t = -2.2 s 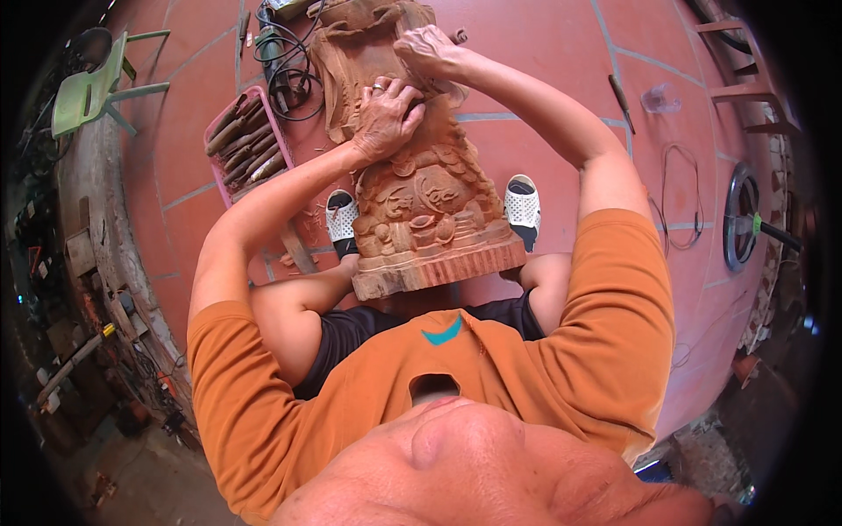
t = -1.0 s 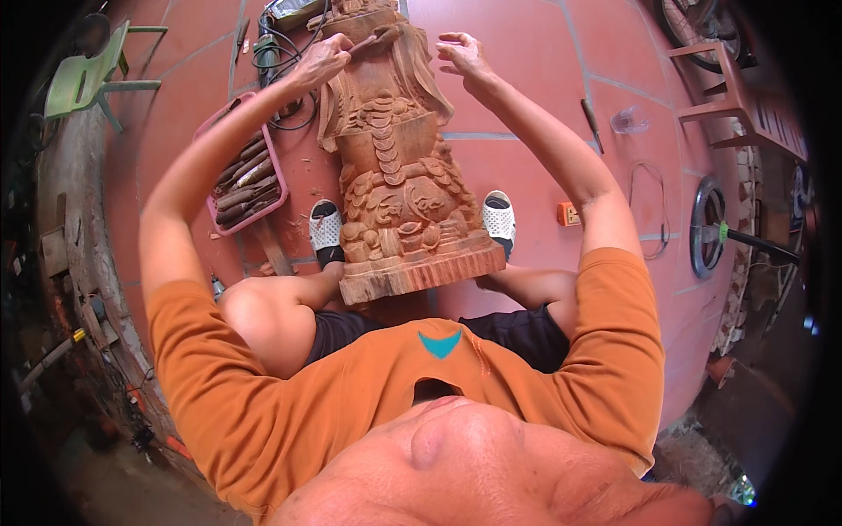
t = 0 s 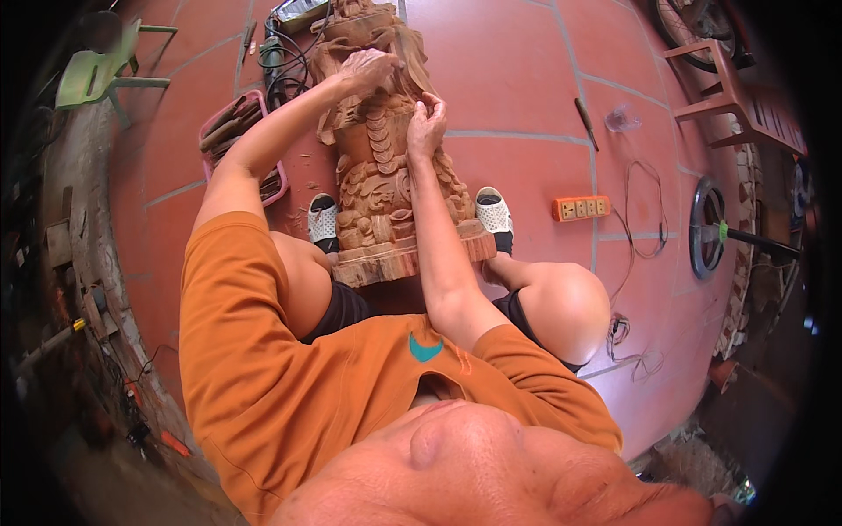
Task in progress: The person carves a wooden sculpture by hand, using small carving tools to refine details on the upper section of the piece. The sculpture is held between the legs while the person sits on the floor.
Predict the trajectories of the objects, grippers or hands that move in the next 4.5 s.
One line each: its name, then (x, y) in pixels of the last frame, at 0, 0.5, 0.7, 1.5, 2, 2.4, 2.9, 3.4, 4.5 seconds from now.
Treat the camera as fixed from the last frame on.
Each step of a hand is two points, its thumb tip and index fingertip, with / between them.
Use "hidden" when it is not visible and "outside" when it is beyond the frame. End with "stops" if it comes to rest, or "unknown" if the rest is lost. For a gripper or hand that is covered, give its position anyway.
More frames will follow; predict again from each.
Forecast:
folded piece of brown sandpaper: (397, 74) (377, 61) (387, 45) (385, 55) (385, 61) (387, 79) (391, 83) (393, 73) (401, 56)
left hand: (389, 69)/(398, 63) (375, 52)/(377, 45) (378, 45)/(382, 38) (381, 51)/(388, 46) (383, 58)/(385, 52) (382, 76)/(386, 71) (386, 78)/(388, 73) (386, 70)/(396, 66) (394, 58)/(405, 51)

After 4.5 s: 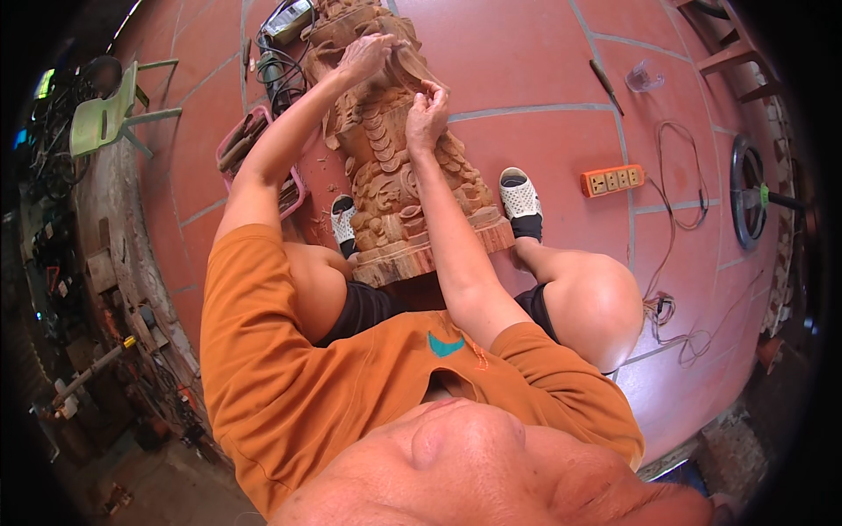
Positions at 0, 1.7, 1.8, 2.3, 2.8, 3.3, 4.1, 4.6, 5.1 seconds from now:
folded piece of brown sandpaper: (395, 46) (389, 73) (381, 66) (394, 77) (400, 79) (408, 83) (407, 80) (360, 68) (376, 66)
left hand: (387, 49)/(398, 40) (384, 76)/(385, 70) (376, 66)/(379, 58) (386, 78)/(393, 69) (384, 74)/(395, 71) (392, 81)/(402, 79) (395, 80)/(404, 73) (354, 65)/(357, 57) (365, 67)/(373, 65)
right hand: (419, 95)/(424, 85) (436, 107)/(442, 98) (433, 104)/(441, 93) (434, 100)/(439, 95) (434, 94)/(436, 97) (435, 101)/(436, 93) (438, 104)/(440, 94) (414, 92)/(433, 83) (404, 97)/(426, 81)

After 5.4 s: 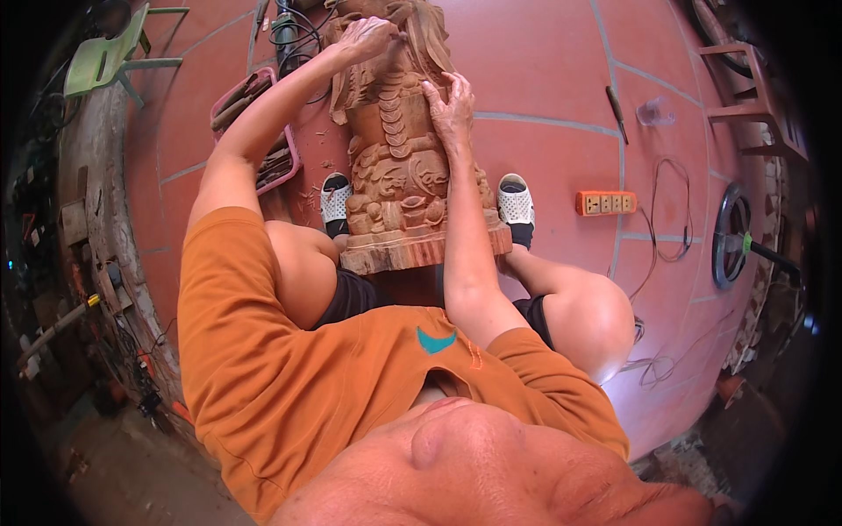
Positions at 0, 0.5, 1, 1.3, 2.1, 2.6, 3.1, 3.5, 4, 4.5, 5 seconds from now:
folded piece of brown sandpaper: (396, 41) (397, 45) (398, 55) (393, 41) (401, 61) (398, 59) (397, 42) (387, 39) (401, 51) (387, 40) (403, 55)
left hand: (387, 36)/(397, 32) (386, 43)/(395, 37) (386, 51)/(398, 44) (380, 42)/(395, 37) (389, 61)/(405, 55) (386, 58)/(402, 52) (386, 44)/(395, 41) (379, 37)/(383, 33) (390, 51)/(399, 47) (378, 39)/(386, 33) (390, 51)/(399, 50)

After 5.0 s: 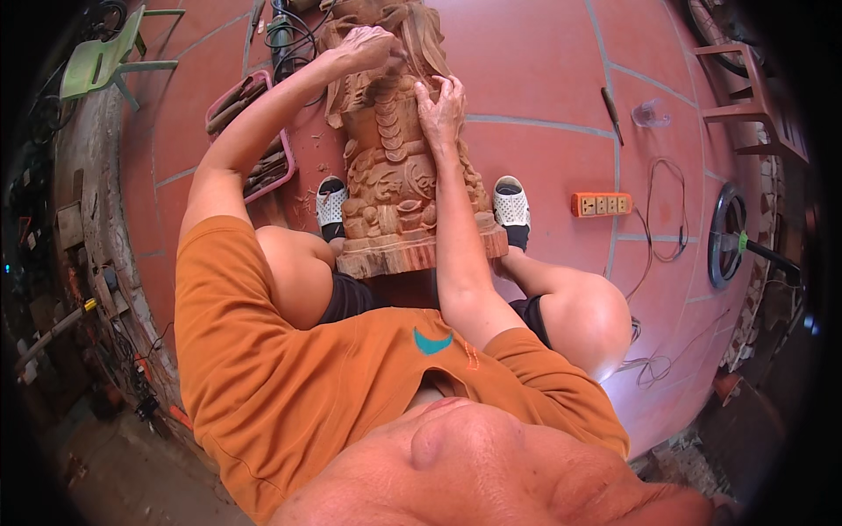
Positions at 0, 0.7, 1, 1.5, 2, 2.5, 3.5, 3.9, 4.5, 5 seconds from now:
folded piece of brown sandpaper: (396, 58) (415, 75) (386, 34) (377, 64) (372, 76) (370, 79) (359, 44) (355, 54) (361, 74) (356, 33)
left hand: (384, 54)/(393, 52) (397, 71)/(400, 68) (373, 33)/(372, 34) (368, 61)/(376, 57) (362, 77)/(370, 75) (357, 79)/(368, 77) (352, 46)/(352, 47) (346, 54)/(348, 50) (354, 75)/(351, 78) (347, 40)/(349, 36)

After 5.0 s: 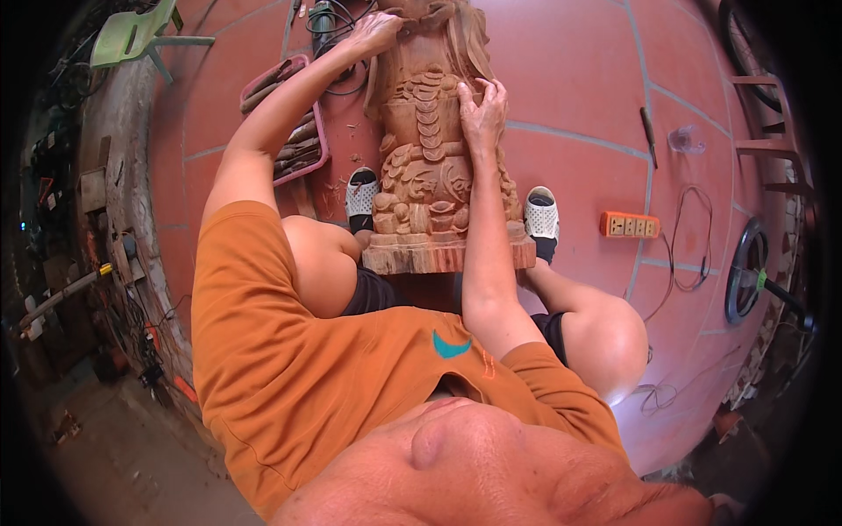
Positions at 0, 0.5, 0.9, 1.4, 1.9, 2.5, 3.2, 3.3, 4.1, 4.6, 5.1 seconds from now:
folded piece of brown sandpaper: (401, 26) (399, 75) (381, 43) (392, 49) (395, 54) (395, 63) (388, 48) (387, 38) (387, 33) (389, 25) (390, 36)
left hand: (392, 32)/(394, 28) (390, 78)/(391, 75) (376, 49)/(380, 40) (380, 53)/(392, 43) (383, 58)/(400, 51) (382, 59)/(400, 57) (381, 51)/(390, 44) (381, 42)/(392, 36) (382, 38)/(391, 33) (384, 32)/(393, 26) (385, 40)/(394, 37)

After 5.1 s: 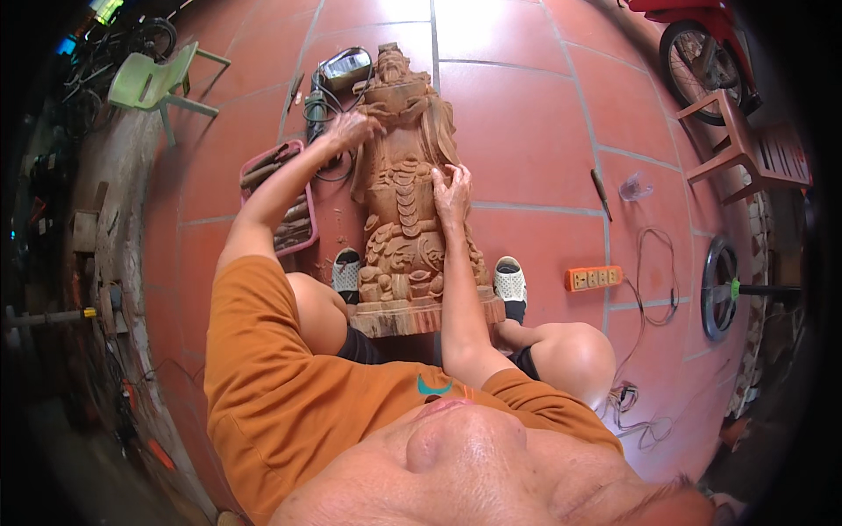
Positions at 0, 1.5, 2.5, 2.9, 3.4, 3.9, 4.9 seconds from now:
left hand: (371, 132)/(378, 130) (362, 137)/(367, 133) (361, 123)/(361, 119) (360, 130)/(365, 128) (364, 134)/(371, 129) (367, 134)/(369, 133) (367, 132)/(364, 132)

